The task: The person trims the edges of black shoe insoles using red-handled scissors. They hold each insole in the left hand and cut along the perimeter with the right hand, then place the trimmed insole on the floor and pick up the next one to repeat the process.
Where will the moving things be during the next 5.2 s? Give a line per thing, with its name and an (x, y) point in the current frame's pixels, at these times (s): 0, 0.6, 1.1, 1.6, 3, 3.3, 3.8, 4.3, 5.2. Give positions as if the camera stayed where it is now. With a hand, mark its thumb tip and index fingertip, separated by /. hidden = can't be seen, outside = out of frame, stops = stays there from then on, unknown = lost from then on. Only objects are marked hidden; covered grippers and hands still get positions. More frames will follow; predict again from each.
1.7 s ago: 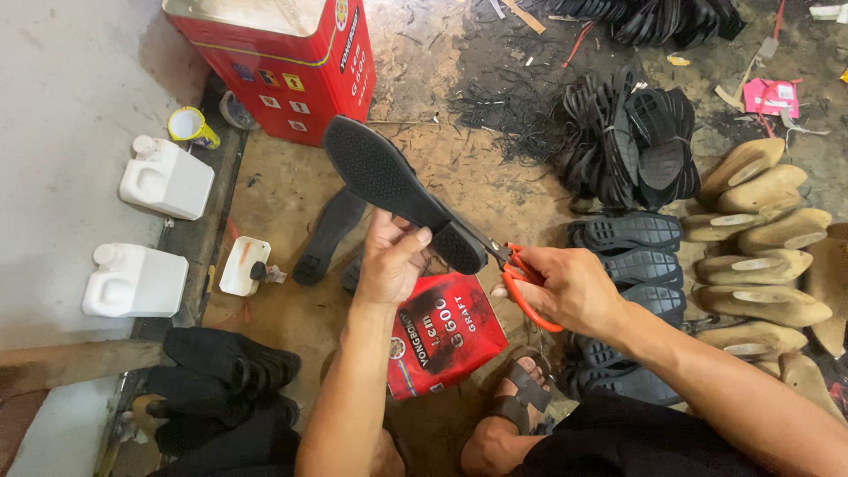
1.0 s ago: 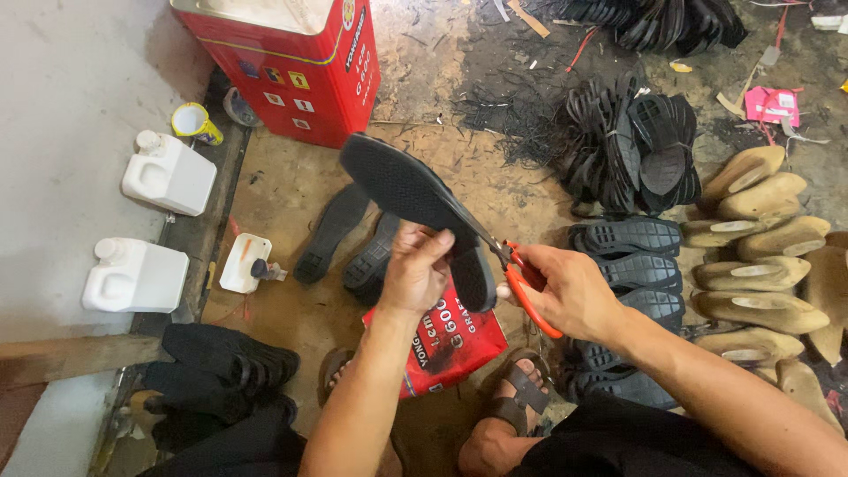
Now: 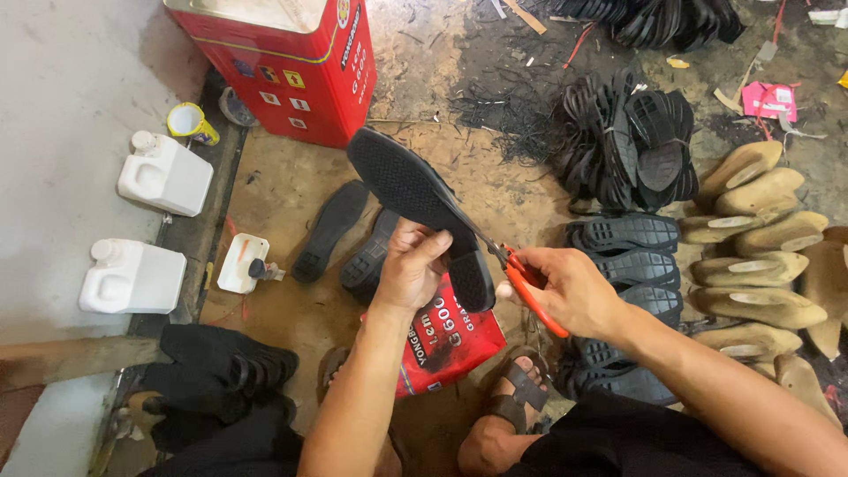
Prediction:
red-handled scissors: (505, 257) (500, 256) (502, 254) (503, 251) (511, 249) (513, 247) (516, 241) (537, 214) (569, 191)
black shoe sole: (427, 205) (420, 202) (415, 199) (432, 206) (442, 235) (452, 243) (464, 247) (449, 225) (485, 210)
left hand: (443, 238)/(438, 215) (439, 236)/(435, 211) (434, 235)/(429, 215) (418, 223)/(422, 203) (431, 238)/(429, 209) (446, 246)/(447, 218) (455, 256)/(461, 219) (435, 220)/(440, 196) (477, 211)/(490, 192)
right hand: (502, 291)/(518, 281) (491, 288)/(517, 277) (495, 287)/(518, 279) (495, 285)/(523, 271) (504, 288)/(534, 265) (505, 288)/(541, 271) (508, 283)/(529, 257) (527, 244)/(544, 237) (547, 222)/(555, 225)

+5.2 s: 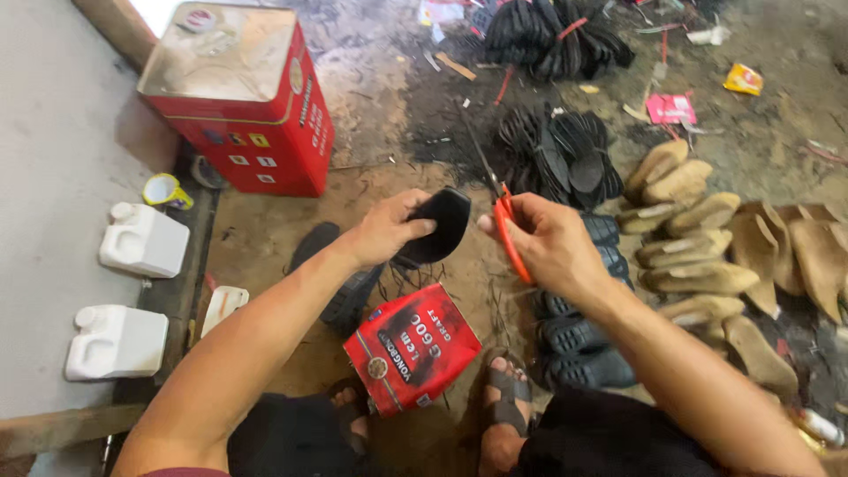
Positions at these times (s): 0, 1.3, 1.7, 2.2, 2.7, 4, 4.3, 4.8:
red-handled scissors: (500, 193) (495, 209) (476, 208) (482, 222) (489, 230) (505, 252) (503, 250) (500, 247)
black shoe sole: (440, 225) (415, 205) (401, 202) (402, 209) (407, 216) (423, 240) stops
left hand: (433, 226)/(442, 209) (402, 194)/(412, 178) (391, 193)/(400, 179) (392, 202)/(404, 188) (399, 208)/(410, 194) (416, 233)/(428, 219) stops
right hand: (486, 222)/(496, 225) (497, 242)/(510, 200) (473, 251)/(492, 211) (477, 259)/(497, 230) (485, 270)/(511, 247) (505, 291)/(532, 270) (507, 290)/(526, 268) (503, 287)/(524, 261)

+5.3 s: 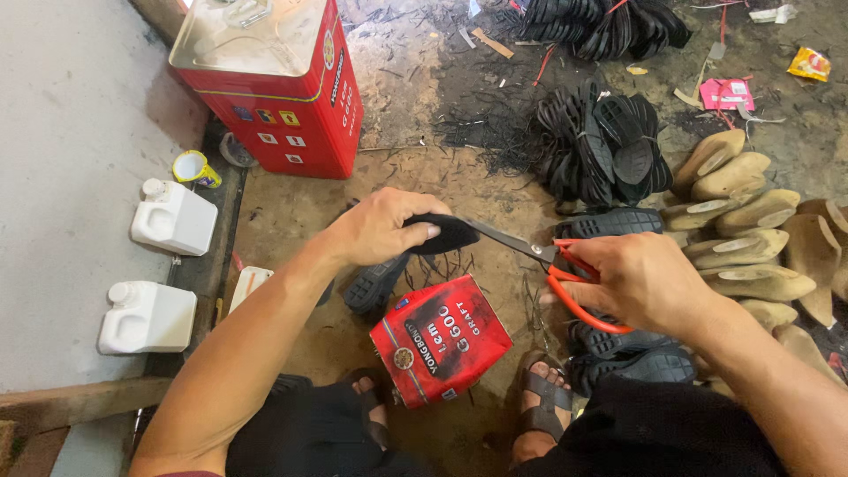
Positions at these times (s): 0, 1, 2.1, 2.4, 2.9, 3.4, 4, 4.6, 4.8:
red-handled scissors: (547, 256) (545, 235) (521, 216) (571, 163) (534, 203) (528, 225) (538, 239) (524, 235) (521, 233)
black shoe sole: (445, 233) (443, 215) (483, 262) (507, 219) (418, 152) (414, 155) (408, 159) (424, 169) (426, 170)
left hand: (432, 234)/(449, 221) (435, 206)/(444, 192) (481, 263)/(495, 247) (478, 246)/(497, 274) (418, 176)/(410, 128) (422, 183)/(419, 139) (418, 188)/(415, 144) (423, 181)/(425, 157) (425, 185)/(431, 154)
right hand: (553, 293)/(577, 269) (544, 280)/(568, 250) (506, 255)/(515, 234) (529, 209)/(542, 190) (510, 243)/(526, 225) (519, 264)/(542, 223) (531, 278)/(561, 260) (516, 274)/(542, 253) (513, 271)/(536, 252)

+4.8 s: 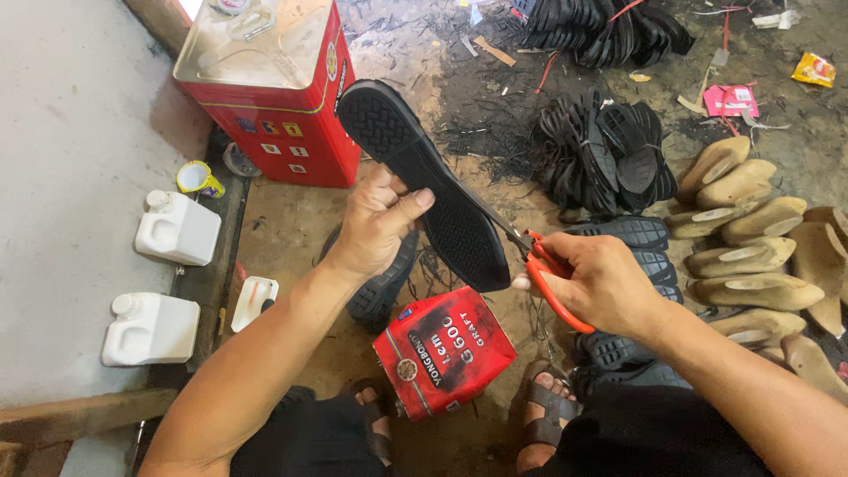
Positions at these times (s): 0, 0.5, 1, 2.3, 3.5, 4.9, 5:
red-handled scissors: (525, 245) (513, 248) (514, 247) (506, 233) (509, 242) (505, 227) (508, 231)
black shoe sole: (429, 183) (429, 191) (444, 201) (463, 234) (424, 196) (460, 234) (454, 232)
left hand: (428, 198)/(434, 167) (427, 197)/(429, 163) (438, 204)/(446, 178) (443, 203)/(453, 185) (392, 167)/(393, 146) (436, 209)/(440, 188) (432, 209)/(437, 190)
right hand: (518, 284)/(541, 265) (510, 295)/(526, 277) (506, 286)/(522, 268) (508, 261)/(518, 247) (511, 281)/(518, 270) (495, 267)/(521, 253) (498, 272)/(526, 256)

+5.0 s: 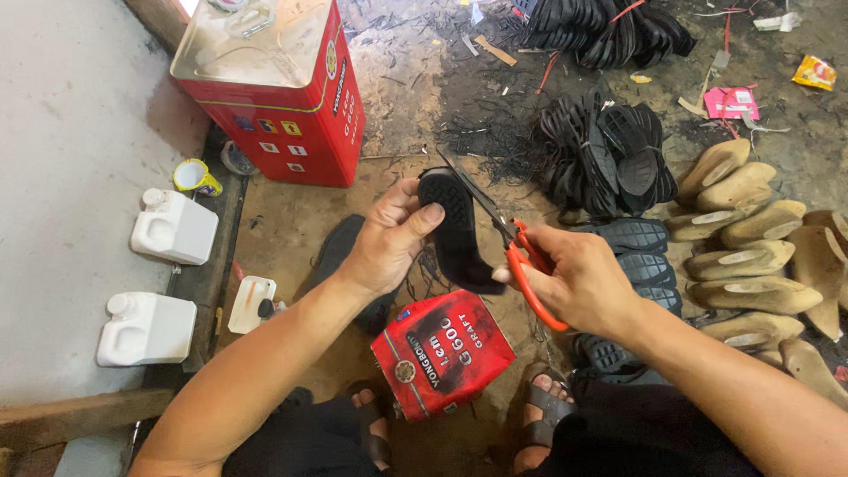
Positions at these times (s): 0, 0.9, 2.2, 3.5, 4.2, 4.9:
red-handled scissors: (509, 235) (523, 251) (543, 252) (543, 237) (532, 243) (518, 249)
black shoe sole: (454, 235) (449, 257) (418, 251) (376, 220) (326, 260) (332, 258)
black shoe sole: (375, 313) (375, 313) (375, 313) (375, 313) (375, 313) (375, 267)
left hand: (433, 211)/(438, 193) (441, 237)/(455, 214) (436, 267)/(438, 208) (377, 168)/(369, 124) (324, 305)/(325, 276) (382, 307)/(370, 282)
right hand: (499, 276)/(526, 259) (518, 298)/(544, 268) (554, 288)/(570, 268) (546, 273)/(574, 256) (536, 276)/(564, 264) (527, 282)/(562, 270)

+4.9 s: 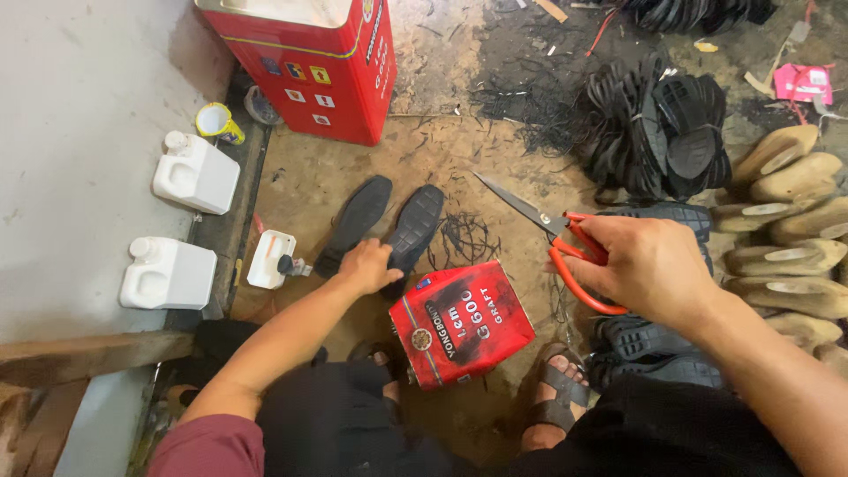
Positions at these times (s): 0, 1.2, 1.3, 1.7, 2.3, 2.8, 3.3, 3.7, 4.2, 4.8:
red-handled scissors: (556, 228) (579, 234) (578, 238) (566, 242) (562, 237) (563, 236) (563, 234) (558, 232) (572, 228) (565, 205)
black shoe sole: (411, 236) (572, 147) (586, 175) (576, 159) (573, 145) (547, 156) (543, 166) (533, 166) (529, 160) (539, 174)
left hand: (400, 273)/(389, 248) (447, 160)/(464, 134) (437, 151)/(461, 137) (469, 175)/(482, 145) (456, 172)/(465, 136) (484, 180)/(499, 156) (497, 190)/(515, 172) (500, 193)/(518, 182) (485, 187)/(501, 171) (447, 154)/(449, 107)
right hand: (563, 263)/(603, 255) (568, 283)/(597, 248) (568, 287)/(596, 257) (556, 287)/(581, 263) (554, 277)/(567, 266) (560, 272)/(557, 250) (557, 259)/(548, 243) (548, 259)/(540, 246) (585, 249)/(568, 274) (554, 249)/(572, 243)

